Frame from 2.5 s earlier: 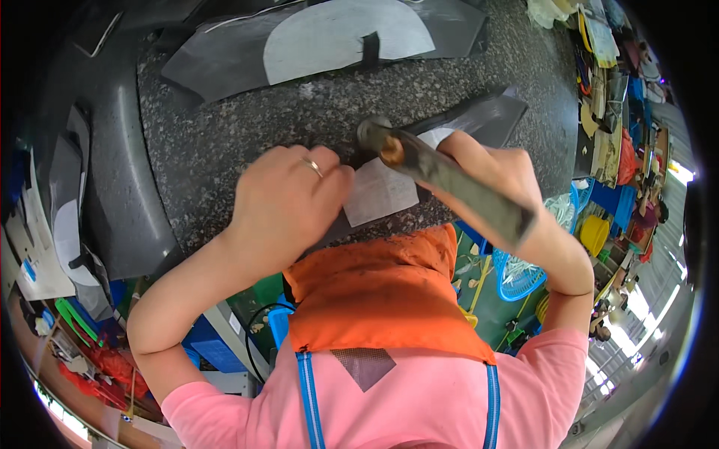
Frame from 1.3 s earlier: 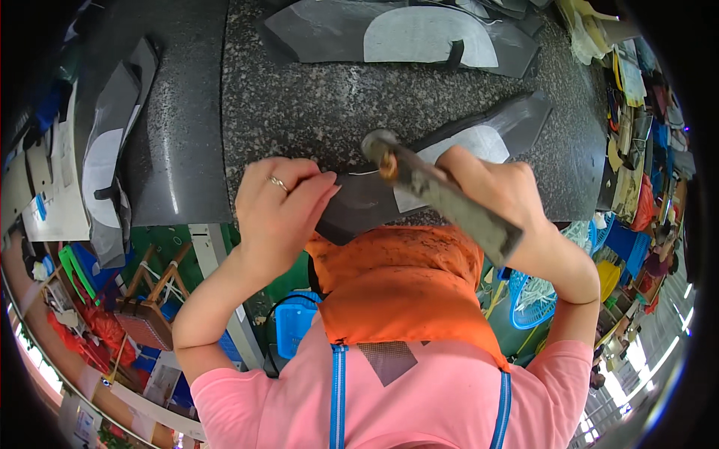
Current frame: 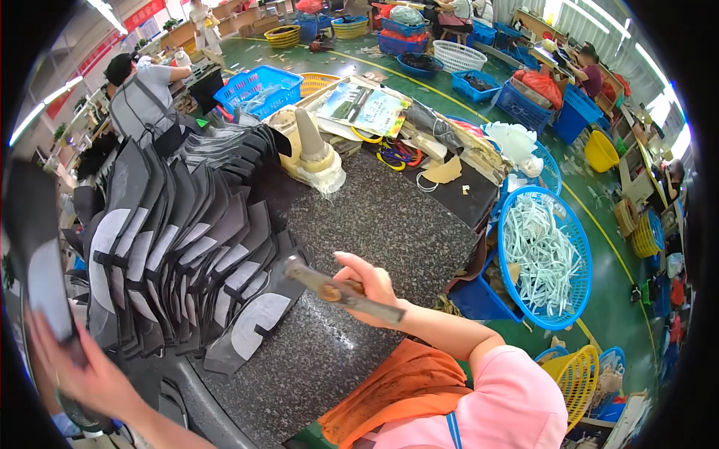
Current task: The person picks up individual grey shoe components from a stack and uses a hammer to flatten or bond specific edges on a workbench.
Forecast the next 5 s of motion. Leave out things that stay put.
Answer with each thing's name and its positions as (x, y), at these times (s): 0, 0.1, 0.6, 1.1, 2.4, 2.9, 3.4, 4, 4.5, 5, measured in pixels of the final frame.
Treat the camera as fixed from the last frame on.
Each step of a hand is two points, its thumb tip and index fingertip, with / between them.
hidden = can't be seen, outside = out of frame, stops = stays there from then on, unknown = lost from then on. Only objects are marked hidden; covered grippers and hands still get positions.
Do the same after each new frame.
hammer with wooden handle: (340, 295) (327, 305) (343, 308) (346, 308) (364, 324) (349, 335) (368, 304) (373, 342) (366, 316) (350, 303)
grey shoe piece with white patch: (46, 273) (94, 222) (103, 256) (103, 256) (103, 256) hidden hidden hidden hidden hidden
grey shoe piece with white patch: (256, 318) (256, 318) (249, 318) (270, 349) (326, 373) (332, 378) (338, 359) (342, 363) (342, 361) (342, 349)
left hand: (77, 324)/(44, 304) (99, 276)/(69, 253) (276, 291)/(259, 259) (308, 340)/(286, 311) (330, 349)/(331, 334) (325, 366)/(325, 362) (328, 344)/(327, 337) (325, 351)/(318, 349) (319, 368)/(322, 349) (321, 358)/(321, 342)
right hand: (333, 298)/(331, 263) (325, 304)/(321, 269) (335, 305)/(328, 283) (340, 312)/(339, 296) (380, 323)/(381, 306) (359, 334)/(364, 318) (379, 308)/(382, 296) (373, 337)/(384, 320) (379, 325)/(379, 311) (362, 320)/(361, 309)

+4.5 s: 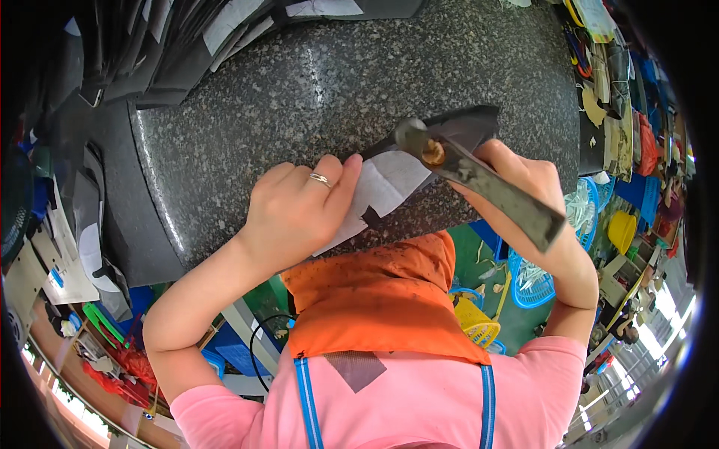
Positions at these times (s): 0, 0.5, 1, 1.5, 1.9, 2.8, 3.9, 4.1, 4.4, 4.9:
hammer with wooden handle: (457, 166) (445, 130) (450, 123) (420, 151) (381, 191) (326, 232) (517, 108) (559, 167) (504, 138) (482, 135)
grey shoe piece with white patch: (368, 193) (382, 179) (379, 188) (370, 197) (370, 201) (348, 190) (343, 178) hidden hidden hidden
grey shoe piece with white patch: (91, 247) (91, 247) (91, 247) (91, 247) (91, 247) (91, 247) (91, 247) (91, 247) (91, 247) (112, 252)
left hand: (331, 186)/(355, 163) (343, 173)/(361, 152) (329, 186)/(344, 165) (316, 193)/(326, 176) (319, 204)/(328, 192) (264, 224)/(265, 219) (336, 240)/(317, 168) unknown
right hand: (465, 191)/(481, 176) (447, 165)/(454, 149) (442, 163)/(451, 150) (421, 184)/(438, 168) (399, 200)/(411, 181) (348, 222)/(359, 203) (458, 121)/(464, 93) (507, 143)/(511, 129) (468, 127)/(498, 98) (441, 136)/(455, 113)

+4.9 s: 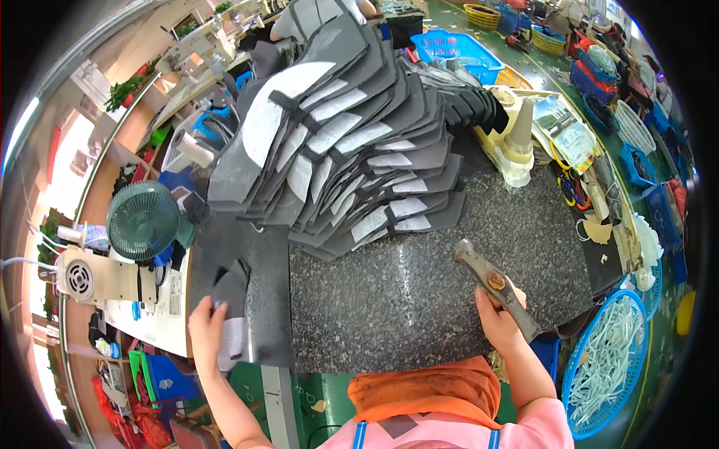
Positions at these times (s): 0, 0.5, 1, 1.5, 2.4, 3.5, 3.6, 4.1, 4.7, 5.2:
hammer with wooden handle: (497, 286) (473, 292) (472, 308) (476, 304) (455, 306) (473, 287) (469, 294) (455, 320) (422, 338) (401, 355)
grey shoe piece with white patch: (230, 323) (398, 355) (396, 341) (396, 337) (407, 343) (447, 314) (446, 313) (431, 331) (425, 330) (417, 330)
left hand: (225, 306)/(218, 306) (445, 324)/(444, 316) (435, 303)/(429, 301) (427, 306)/(434, 296) (410, 326)/(408, 323) (428, 312)/(432, 305) (430, 309)/(431, 302) (407, 322)/(411, 311) (381, 335)/(385, 328) (357, 347)/(363, 338)
right hand: (473, 292)/(479, 277) (462, 324)/(469, 308) (483, 316)/(481, 296) (486, 318)/(493, 309) (460, 312)/(476, 302) (482, 301)/(490, 291) (481, 298)/(489, 290) (462, 320)/(469, 310) (432, 337)/(445, 322) (414, 345)/(427, 332)

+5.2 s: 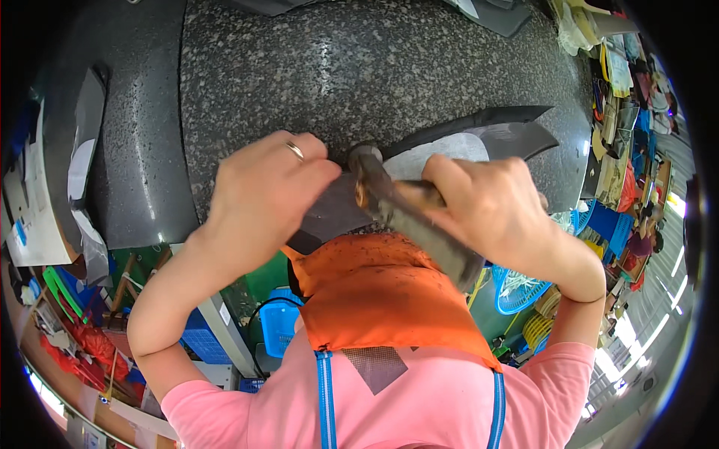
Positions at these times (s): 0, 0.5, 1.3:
hammer with wooden handle: (397, 209) (369, 201) (588, 167)
left hand: (311, 188)/(325, 172) (292, 200)/(291, 187) unknown
right hand: (421, 196)/(446, 180) (383, 195)/(424, 175) (572, 150)/(588, 143)

